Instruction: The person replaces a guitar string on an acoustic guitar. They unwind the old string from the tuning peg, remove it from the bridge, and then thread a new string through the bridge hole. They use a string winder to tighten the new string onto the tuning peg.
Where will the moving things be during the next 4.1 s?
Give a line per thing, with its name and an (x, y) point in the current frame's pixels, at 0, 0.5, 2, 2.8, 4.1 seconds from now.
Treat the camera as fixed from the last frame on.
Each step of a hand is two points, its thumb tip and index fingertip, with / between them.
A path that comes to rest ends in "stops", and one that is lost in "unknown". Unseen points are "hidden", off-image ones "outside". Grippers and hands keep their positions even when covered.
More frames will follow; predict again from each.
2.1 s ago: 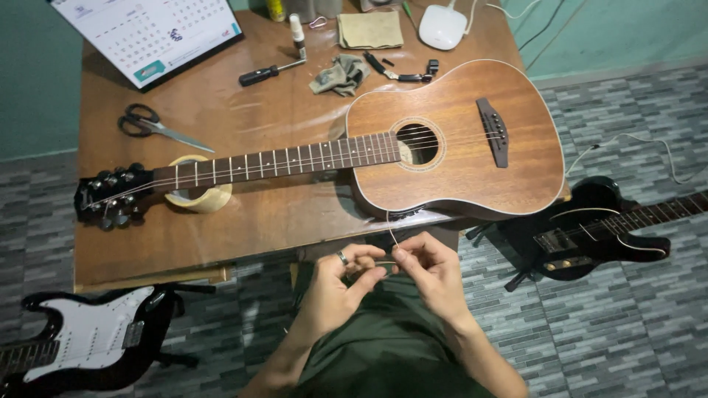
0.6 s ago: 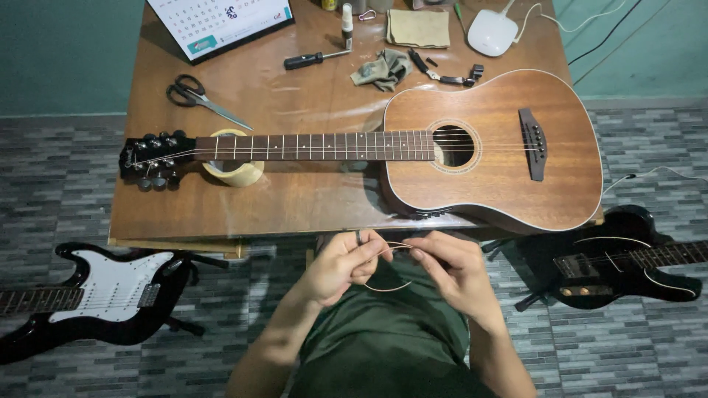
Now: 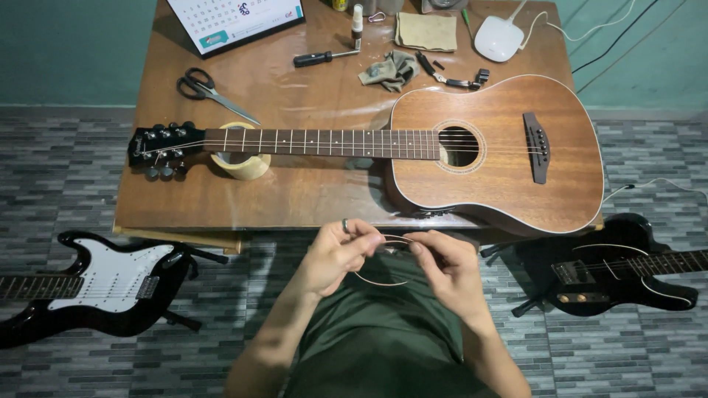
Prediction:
bronze guitar string: (385, 258) (387, 262) (389, 254) (344, 259) (376, 277)
left hand: (378, 237)/(382, 237) (388, 250)/(395, 238) (397, 249)/(397, 246) (228, 228)/(228, 226) (365, 269)/(366, 271)
right hand: (412, 242)/(400, 239) (415, 240)/(402, 239) (417, 249)/(399, 238) (446, 313)/(464, 316) (390, 281)/(386, 281)

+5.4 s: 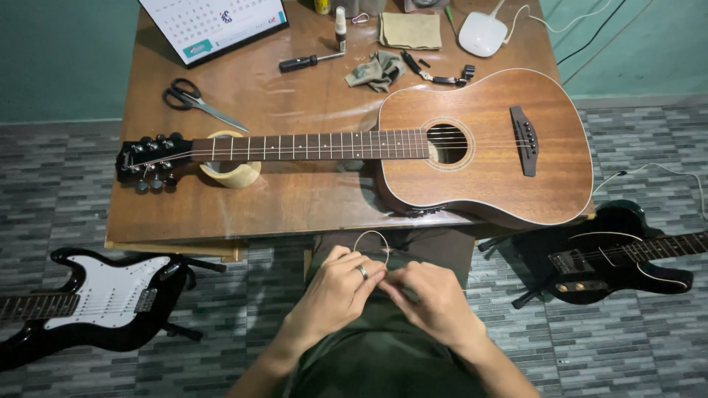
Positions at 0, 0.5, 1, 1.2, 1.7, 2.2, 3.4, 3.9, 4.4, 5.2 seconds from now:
bronze guitar string: (373, 249) (376, 281) (353, 275) (340, 270) (332, 257) (339, 249) (340, 257) (332, 276) (340, 257) (335, 257)
left hand: (380, 273)/(379, 278) (363, 282)/(368, 291) (346, 279)/(348, 274) (334, 281)/(336, 278) (329, 274)/(334, 266) (330, 264)/(321, 235) (319, 242)/(340, 259) (319, 252)/(337, 275) (325, 243)/(329, 249) (313, 231)/(322, 234)
right hand: (382, 287)/(389, 280) (385, 284)/(382, 286) (360, 273)/(361, 273) (346, 272)/(349, 270) (347, 253)/(349, 251) (353, 248)/(357, 242) (356, 247)/(352, 244) (352, 256)/(347, 258) (354, 257)/(349, 252) (348, 251)/(338, 242)

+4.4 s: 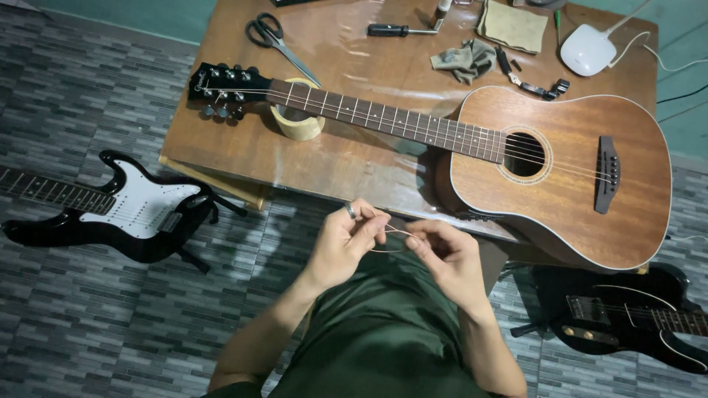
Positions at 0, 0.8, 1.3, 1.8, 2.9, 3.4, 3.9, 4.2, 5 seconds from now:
bronze guitar string: (392, 234) (385, 233) (385, 235) (387, 233) (385, 232) (343, 186) (398, 227) (405, 228) (407, 222)
left hand: (381, 217)/(383, 224) (369, 202)/(376, 208) (375, 208)/(374, 217) (370, 206)/(373, 213) (379, 252)/(342, 171) (309, 171)/(321, 214) (388, 204)/(367, 247) (379, 204)/(368, 227) (399, 208)/(401, 231)
right hand: (407, 239)/(403, 232) (404, 231)/(395, 219) (405, 231)/(398, 221) (412, 230)/(403, 228) (419, 235)/(410, 230) (425, 218)/(417, 209) (398, 228)/(394, 218) (407, 206)/(402, 207) (395, 253)/(405, 260)

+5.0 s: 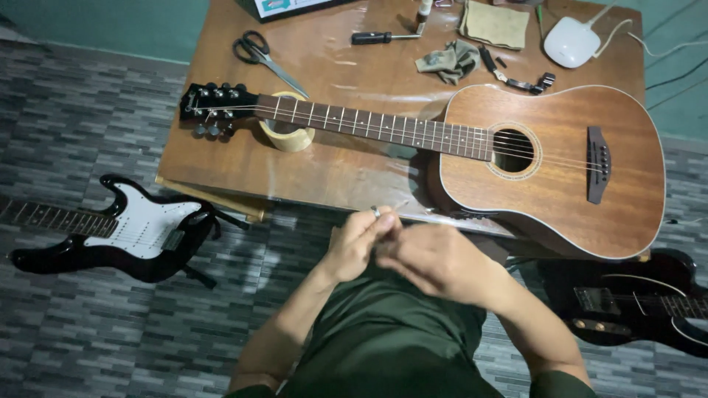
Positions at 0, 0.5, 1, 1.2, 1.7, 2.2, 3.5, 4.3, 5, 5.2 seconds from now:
bronze guitar string: (396, 224) (391, 224) (390, 237) (393, 238) (391, 222) (400, 213) (417, 244) (407, 240) (399, 217) (382, 186)
left hand: (389, 211)/(393, 234) (386, 218)/(378, 248) (380, 211)/(369, 231) (386, 211)/(369, 232) (372, 195)/(361, 221) (379, 195)/(370, 219) (390, 226)/(419, 238) (337, 202)/(323, 169) (381, 193)/(386, 218) (345, 175)/(358, 197)
right hand: (383, 256)/(395, 262) (395, 266)/(400, 272) (389, 219)/(380, 208) (397, 219)/(384, 213) (423, 213)/(404, 203) (427, 208)/(413, 210) (432, 209)/(426, 230) (434, 205)/(427, 226) (415, 205)/(399, 214) (426, 212)/(417, 196)

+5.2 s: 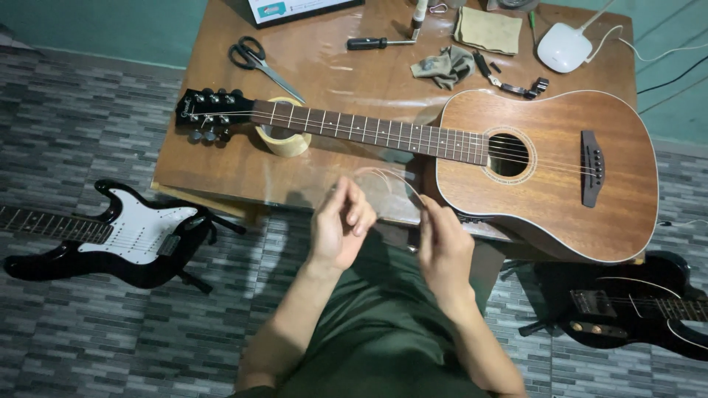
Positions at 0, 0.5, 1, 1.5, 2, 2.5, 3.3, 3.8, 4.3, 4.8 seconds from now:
bronze guitar string: (379, 189) (394, 219) (391, 233) (392, 232) (388, 194) (391, 199) (391, 201) (373, 179) (412, 198) (420, 210)
left hand: (343, 178)/(355, 200) (390, 207)/(394, 227) (376, 199)/(384, 223) (367, 192)/(372, 203) (357, 190)/(368, 204) (363, 192)/(369, 209) (369, 184)/(375, 203) (342, 172)/(351, 191) (396, 183)/(407, 194) (406, 194)/(407, 209)
right hand: (424, 214)/(414, 199) (402, 250)/(390, 236) (394, 212)/(392, 213) (417, 217)/(418, 200) (417, 208)/(414, 188) (412, 198)/(403, 189) (417, 193)/(410, 180) (471, 186)/(478, 181) (410, 210)/(393, 205) (402, 241)/(395, 235)

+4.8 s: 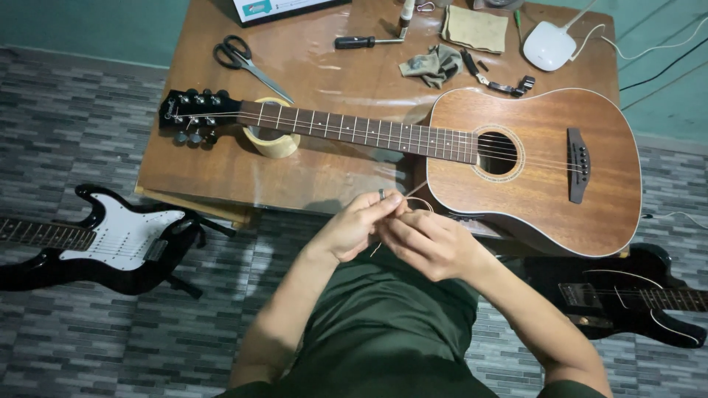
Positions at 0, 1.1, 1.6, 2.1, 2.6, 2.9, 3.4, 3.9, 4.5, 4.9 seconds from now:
bronze guitar string: (412, 211) (410, 220) (431, 224) (410, 234) (409, 237) (407, 233) (402, 235) (400, 238) (397, 231) (410, 233)
left hand: (397, 195)/(399, 210) (402, 192)/(416, 206) (378, 192)/(383, 175) (412, 234)/(412, 227) (363, 200)/(377, 200) (401, 230)/(404, 213) (342, 209)/(366, 190) (391, 241)/(394, 230) (391, 218)/(396, 222) (386, 229)/(401, 216)
right hand: (394, 243)/(387, 237) (430, 208)/(419, 187) (444, 204)/(435, 193) (423, 230)/(411, 221) (426, 217)/(419, 209) (418, 229)/(409, 221) (422, 217)/(417, 207) (419, 224)/(409, 219) (395, 225)/(395, 235) (419, 221)/(419, 229)

